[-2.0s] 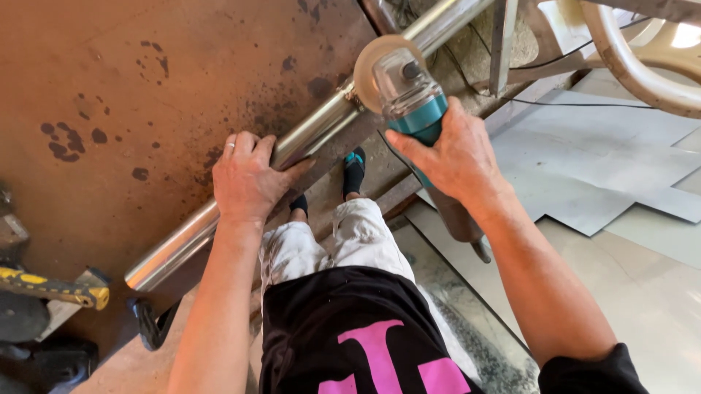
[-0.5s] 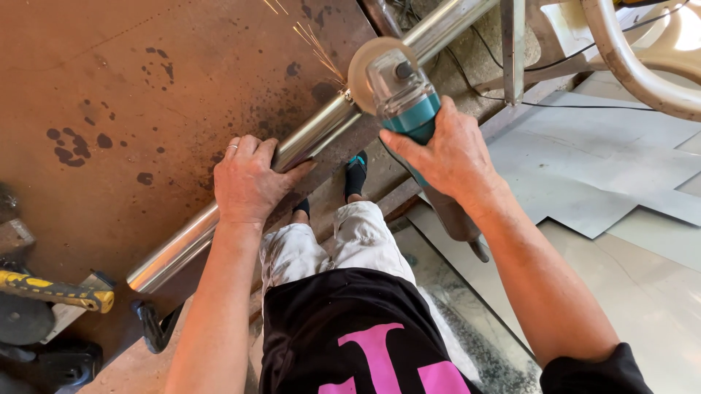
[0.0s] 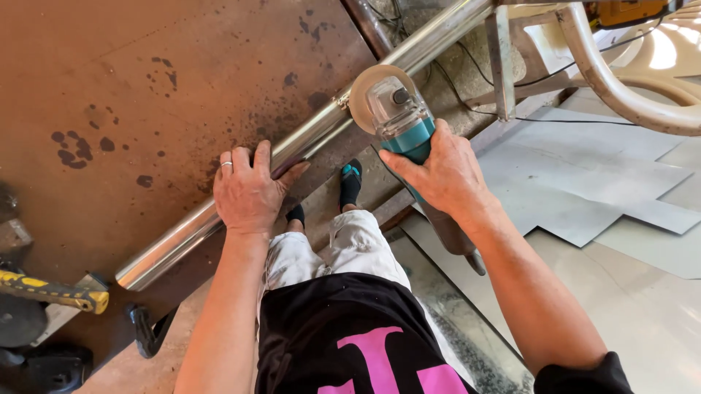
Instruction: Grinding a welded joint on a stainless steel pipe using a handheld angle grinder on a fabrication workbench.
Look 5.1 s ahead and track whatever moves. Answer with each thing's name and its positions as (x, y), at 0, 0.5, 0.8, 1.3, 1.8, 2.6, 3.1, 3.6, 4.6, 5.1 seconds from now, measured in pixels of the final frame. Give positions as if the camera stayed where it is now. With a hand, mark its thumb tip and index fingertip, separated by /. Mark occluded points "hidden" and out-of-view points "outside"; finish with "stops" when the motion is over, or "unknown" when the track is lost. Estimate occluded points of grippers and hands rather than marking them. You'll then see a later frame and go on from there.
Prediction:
teal angle grinder: (413, 142) (406, 130) (406, 128) (404, 126) (403, 125) stops
left hand: (307, 168)/(266, 145) (307, 166)/(265, 146) (307, 165)/(265, 145) (306, 165)/(265, 145) (304, 166)/(263, 146) (304, 164)/(262, 144) (302, 162)/(262, 144) (299, 160)/(260, 143) stops
right hand: (385, 158)/(428, 144) (377, 147)/(422, 129) (378, 143)/(418, 126) (377, 144)/(418, 120) (376, 143)/(419, 121) (376, 139)/(418, 123) (378, 138)/(419, 122) (378, 138)/(418, 124) (383, 138)/(422, 121) (377, 137)/(414, 117)

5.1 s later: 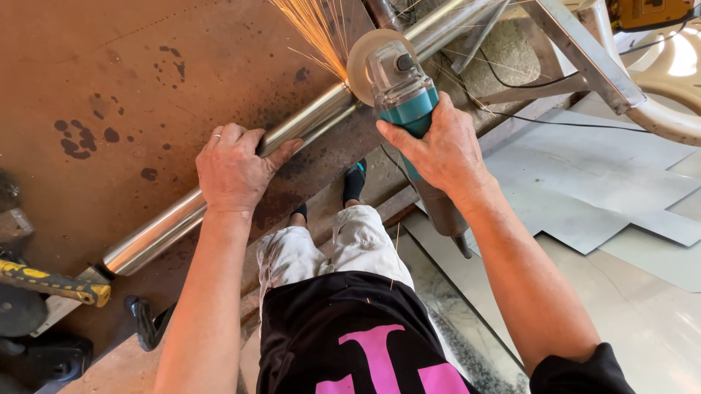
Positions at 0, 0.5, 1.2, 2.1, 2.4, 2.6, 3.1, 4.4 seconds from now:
left hand: (298, 147)/(261, 137) (296, 146)/(261, 138) (302, 157)/(261, 141) (297, 155)/(258, 142) (298, 154)/(258, 144) (298, 154)/(257, 145) (299, 147)/(254, 124) (298, 150)/(253, 132)
right hand: (381, 128)/(420, 109) (380, 128)/(420, 110) (383, 122)/(429, 109) (373, 132)/(424, 110) (375, 130)/(423, 110) (374, 129)/(425, 108) (388, 116)/(435, 99) (372, 130)/(422, 108)

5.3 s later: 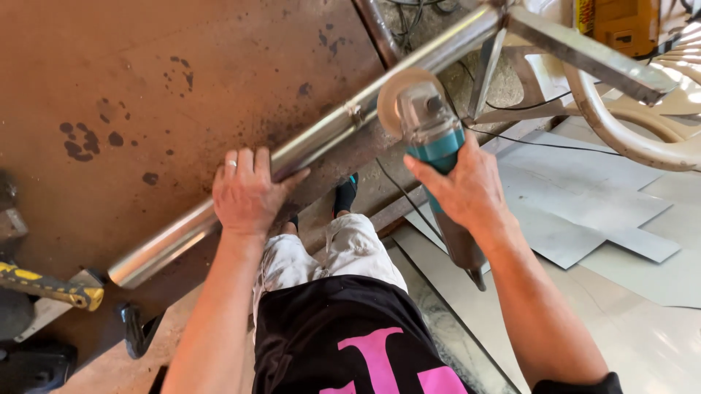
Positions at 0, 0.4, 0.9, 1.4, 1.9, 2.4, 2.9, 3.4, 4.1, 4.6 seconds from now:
teal angle grinder: (438, 151) (417, 156) (418, 149) (417, 143) (412, 138) (410, 138) (406, 133) stops
right hand: (408, 163)/(444, 144) (390, 173)/(434, 157) (390, 164)/(432, 150) (389, 157)/(429, 143) (385, 154)/(430, 139) (383, 154)/(428, 139) (379, 150)/(425, 133) stops

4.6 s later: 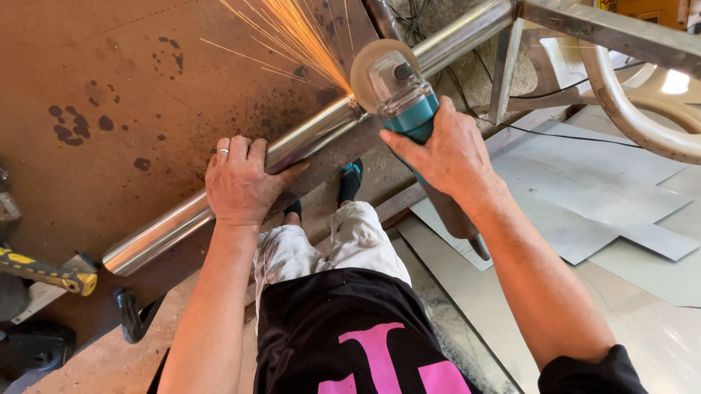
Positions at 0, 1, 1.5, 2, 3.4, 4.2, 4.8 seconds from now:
teal angle grinder: (414, 119) (411, 118) (402, 117) (404, 118) (400, 112) (412, 125) (404, 116)
right hand: (384, 138)/(432, 119) (381, 138)/(432, 118) (375, 139)/(424, 117) (377, 139)/(426, 118) (374, 133)/(419, 113) (383, 142)/(430, 125) (377, 133)/(419, 116)

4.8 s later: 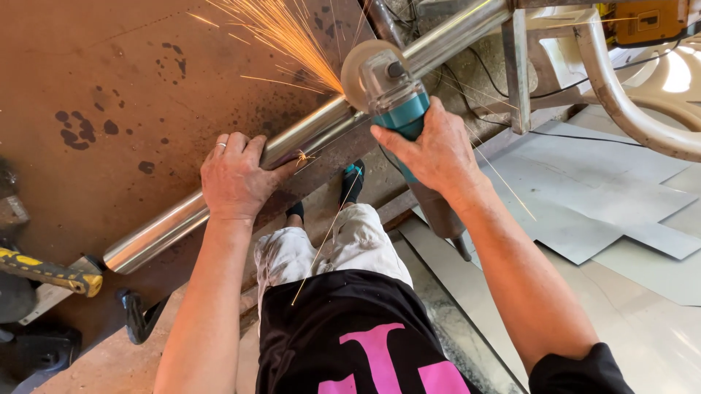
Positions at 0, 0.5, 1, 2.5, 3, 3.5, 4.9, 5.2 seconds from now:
teal angle grinder: (404, 117) (404, 118) (404, 117) (409, 125) (410, 129) (413, 135) (410, 127) (416, 123)
right hand: (376, 134)/(419, 117) (376, 136)/(418, 117) (375, 135)/(418, 119) (380, 141)/(424, 121) (381, 145)/(423, 131) (383, 151)/(428, 135) (380, 144)/(427, 129) (385, 141)/(434, 122)

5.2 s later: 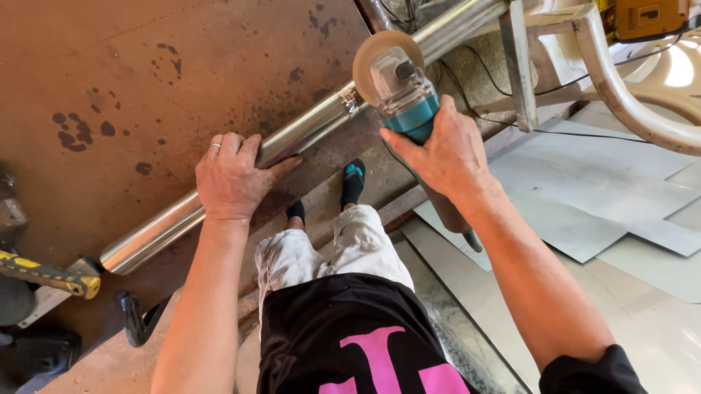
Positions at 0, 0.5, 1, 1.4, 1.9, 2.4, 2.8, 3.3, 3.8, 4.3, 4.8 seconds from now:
teal angle grinder: (414, 118) (406, 123) (399, 118) (398, 113) (399, 116) (402, 120) (407, 124) (406, 127) (404, 128) (406, 137) (406, 127)
right hand: (383, 136)/(433, 117) (378, 143)/(428, 122) (373, 139)/(422, 116) (372, 137)/(421, 110) (373, 139)/(421, 113) (375, 141)/(422, 116) (378, 143)/(427, 122) (377, 145)/(424, 122) (378, 148)/(426, 124) (381, 160)/(428, 132) (382, 153)/(428, 121)

